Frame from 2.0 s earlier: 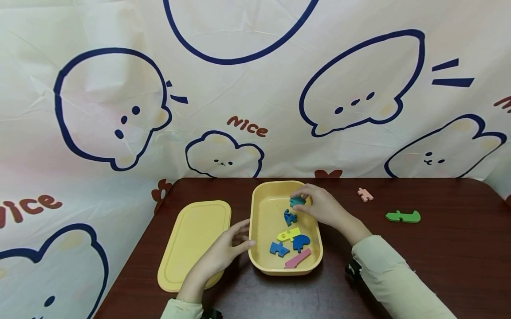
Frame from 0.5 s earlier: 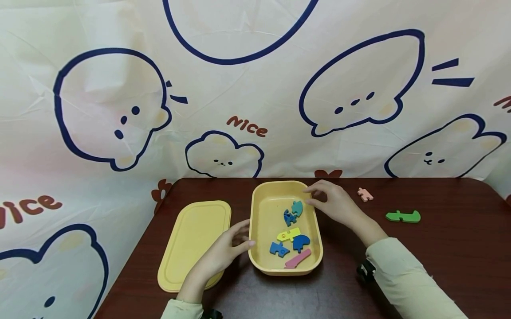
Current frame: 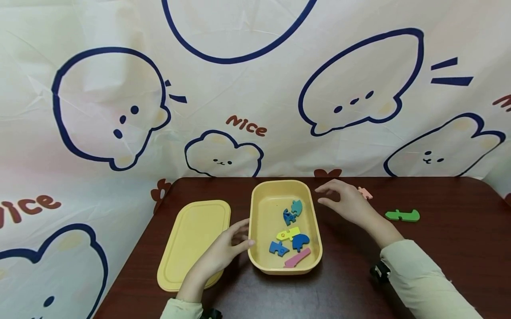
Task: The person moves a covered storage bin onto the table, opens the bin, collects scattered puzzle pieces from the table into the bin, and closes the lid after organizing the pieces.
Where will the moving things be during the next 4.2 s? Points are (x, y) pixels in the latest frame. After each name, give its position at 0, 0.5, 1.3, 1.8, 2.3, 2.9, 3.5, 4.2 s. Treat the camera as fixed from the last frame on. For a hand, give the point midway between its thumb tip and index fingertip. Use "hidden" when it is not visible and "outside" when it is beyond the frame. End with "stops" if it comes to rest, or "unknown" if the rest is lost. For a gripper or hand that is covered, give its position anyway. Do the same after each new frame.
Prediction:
right hand: (312, 196) (324, 196) (343, 200) (356, 203) (368, 205) (385, 208) (391, 210) (392, 211)

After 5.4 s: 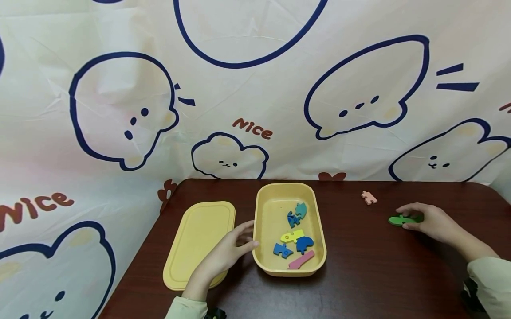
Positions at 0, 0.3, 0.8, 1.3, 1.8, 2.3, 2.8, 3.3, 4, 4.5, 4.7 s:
long green puzzle piece: (406, 221) (405, 219) (403, 218) (397, 215) (382, 211) (363, 206) (345, 203) (329, 204) (306, 210) (296, 216) (293, 218)
right hand: (394, 219) (394, 219) (391, 216) (385, 213) (371, 210) (351, 205) (335, 202) (319, 203) (297, 211) (285, 218) (283, 220)

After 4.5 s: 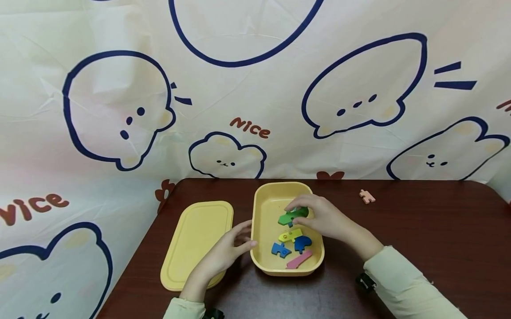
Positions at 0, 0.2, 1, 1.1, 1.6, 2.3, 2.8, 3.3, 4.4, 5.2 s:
long green puzzle piece: (294, 215) (291, 218) (285, 221) (284, 221) (276, 227) stops
right hand: (283, 217) (281, 219) (275, 222) (274, 223) (274, 222) (282, 217) (291, 212) (303, 206) (322, 197) (336, 193)

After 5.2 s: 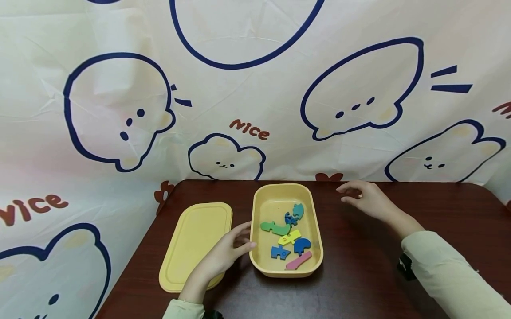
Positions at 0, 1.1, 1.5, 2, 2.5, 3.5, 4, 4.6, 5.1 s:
right hand: (335, 194) (353, 190) (355, 191) (354, 194) (354, 196) (356, 199) (356, 200) (354, 197) (349, 196)

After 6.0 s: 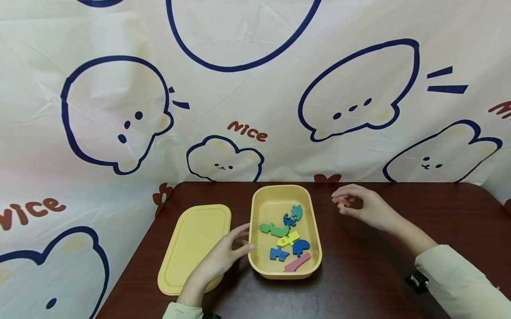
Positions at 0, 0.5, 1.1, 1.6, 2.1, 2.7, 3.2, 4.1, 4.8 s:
small light pink puzzle piece: (341, 202) (332, 207) (322, 214) (313, 222) (308, 232) (300, 238) (294, 243) (287, 258) (287, 258)
right hand: (332, 203) (322, 209) (312, 218) (303, 227) (296, 237) (288, 244) (282, 248) (278, 248) (288, 237)

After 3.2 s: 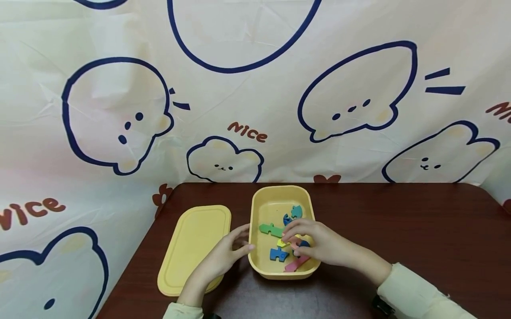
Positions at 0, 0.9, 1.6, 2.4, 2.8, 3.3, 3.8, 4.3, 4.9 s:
small light pink puzzle piece: (294, 243) (287, 258) stops
left hand: (249, 234) (249, 234) (244, 231) (236, 231) (230, 228) (220, 222) (209, 210) (202, 203) (195, 202)
right hand: (282, 248) (279, 248) (288, 237) (314, 233) (327, 230) (329, 228) (328, 229) stops

